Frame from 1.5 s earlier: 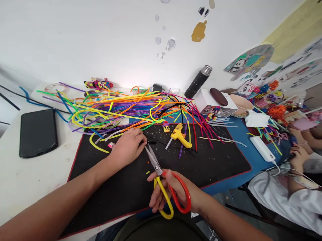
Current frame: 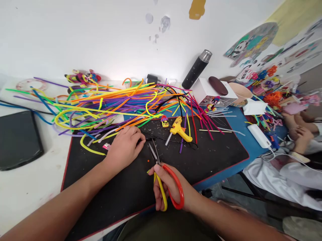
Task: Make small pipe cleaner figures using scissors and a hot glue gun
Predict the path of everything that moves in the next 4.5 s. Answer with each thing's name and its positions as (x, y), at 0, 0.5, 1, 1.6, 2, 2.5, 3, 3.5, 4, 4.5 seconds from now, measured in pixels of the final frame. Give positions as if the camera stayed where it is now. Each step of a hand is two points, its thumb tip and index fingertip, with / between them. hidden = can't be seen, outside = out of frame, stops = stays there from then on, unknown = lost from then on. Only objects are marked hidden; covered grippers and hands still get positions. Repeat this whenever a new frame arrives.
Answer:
right hand: (156, 163)/(148, 172) (155, 160)/(147, 170) (153, 159)/(148, 170) (150, 159)/(149, 172) (148, 161)/(151, 173) (146, 163)/(152, 174) (143, 165)/(152, 176) (148, 162)/(153, 173) stops

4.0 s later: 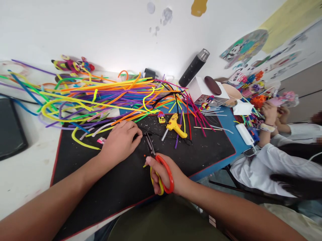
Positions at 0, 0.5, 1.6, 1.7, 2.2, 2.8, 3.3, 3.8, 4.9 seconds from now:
right hand: (144, 155)/(150, 168) (145, 156)/(151, 167) (144, 159)/(153, 172) (144, 160)/(153, 172) (145, 163)/(150, 169) (145, 163)/(149, 168) (145, 164)/(148, 166) (148, 155)/(144, 166) (148, 164)/(146, 170)

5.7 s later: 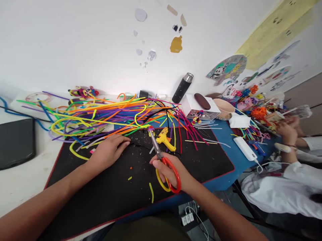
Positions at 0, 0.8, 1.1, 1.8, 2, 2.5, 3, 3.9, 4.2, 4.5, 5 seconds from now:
red and yellow scissors: (161, 158) (147, 176) stops
pink lighter: (93, 151) (93, 151) (93, 151) (93, 151) (93, 151) (93, 151) (93, 151) (93, 151) (93, 151) (94, 154) (102, 163)
long black pipe cleaner: (132, 142) (142, 145) (142, 144) (145, 135) (145, 133) (148, 131) (131, 146) stops
short black pipe cleaner piece: hidden hidden hidden (146, 135) (145, 132) (147, 133) (147, 136) (115, 154) (81, 148) (73, 148) (72, 146)
left hand: (129, 142)/(131, 142) (137, 145)/(137, 147) (137, 145)/(136, 148) (145, 135)/(142, 133) (146, 136)/(140, 134) (148, 135)/(145, 132) (112, 130)/(113, 127) (107, 155)/(110, 156) (76, 149)/(77, 152) (69, 150)/(73, 152) (70, 145)/(71, 149)
right hand: (152, 161)/(151, 166) (150, 182)/(149, 174) (152, 183)/(151, 174) (149, 134)/(147, 139) (148, 132)/(145, 133) (148, 136)/(147, 140) (150, 137)/(149, 140) (119, 155)/(120, 160) (104, 157)/(107, 157) (93, 158)/(102, 151) (96, 166)/(105, 165)

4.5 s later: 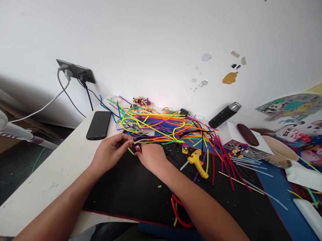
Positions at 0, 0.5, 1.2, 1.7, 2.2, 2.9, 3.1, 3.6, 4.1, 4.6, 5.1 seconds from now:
pink lighter: (138, 150) (146, 161) (185, 149) (186, 148) (186, 149) (184, 150) (184, 150) (183, 150) (189, 149) (196, 146) (195, 146)
short black pipe cleaner piece: (134, 141) (133, 138) (179, 133) (179, 136) (183, 143) (183, 145) (183, 145) (183, 145) (181, 143) (183, 141) hidden
left hand: (133, 141)/(132, 143) (134, 138)/(130, 140) (180, 132)/(173, 135) (181, 135)/(174, 137) (183, 142)/(178, 144) (184, 144)/(178, 146) (184, 145)/(179, 147) (183, 144)/(179, 147) (181, 142)/(178, 144) (182, 140)/(180, 141) (184, 143)/(182, 143)
right hand: (136, 153)/(142, 150) (141, 161)/(147, 163) (184, 145)/(180, 147) (186, 146)/(181, 149) (184, 147)/(181, 159) (178, 148)/(182, 159) (178, 148)/(182, 159) (178, 148)/(181, 159) (184, 147)/(184, 157) (194, 143)/(185, 148) (191, 143)/(184, 148)

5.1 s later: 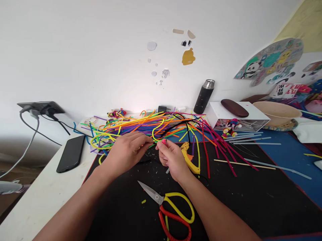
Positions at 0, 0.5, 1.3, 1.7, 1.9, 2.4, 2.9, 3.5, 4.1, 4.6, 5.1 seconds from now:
pink lighter: (164, 143) (165, 142) (163, 147) (163, 146) (162, 143) (157, 149) (156, 151) (156, 152) (156, 151) (157, 150) (161, 146)
left hand: (151, 144)/(151, 144) (152, 145)/(153, 147) (155, 142)/(147, 156) (156, 147)/(147, 155) (152, 141)/(147, 148) (152, 141)/(146, 149) (153, 144)/(146, 153) stops
right hand: (158, 140)/(158, 149) (157, 141)/(159, 148) (154, 147)/(158, 154) (155, 145)/(158, 152) (157, 143)/(159, 151) (152, 147)/(158, 160) (150, 150)/(154, 163) (150, 153)/(155, 163) (149, 153)/(151, 162) (151, 151)/(155, 161) (155, 145)/(162, 158)

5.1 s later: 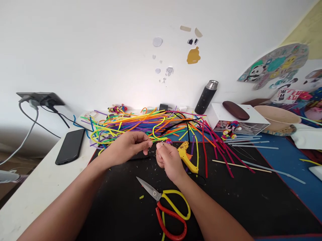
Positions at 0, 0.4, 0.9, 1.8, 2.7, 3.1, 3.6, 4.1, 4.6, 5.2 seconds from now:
left hand: (155, 143)/(146, 152) (154, 141)/(145, 151) (154, 143)/(147, 152) (155, 139)/(149, 149) (153, 137)/(146, 143) (154, 139)/(147, 144) (154, 140)/(149, 145) (154, 144)/(153, 143) (155, 145)/(152, 144) (154, 141)/(151, 135)
right hand: (156, 142)/(162, 156) (161, 137)/(160, 148) (157, 139)/(161, 147) (153, 145)/(159, 149) (151, 145)/(156, 150) (153, 143)/(153, 147) (151, 145)/(155, 149) (153, 144)/(155, 148) (153, 144)/(155, 148) (157, 140)/(158, 146)

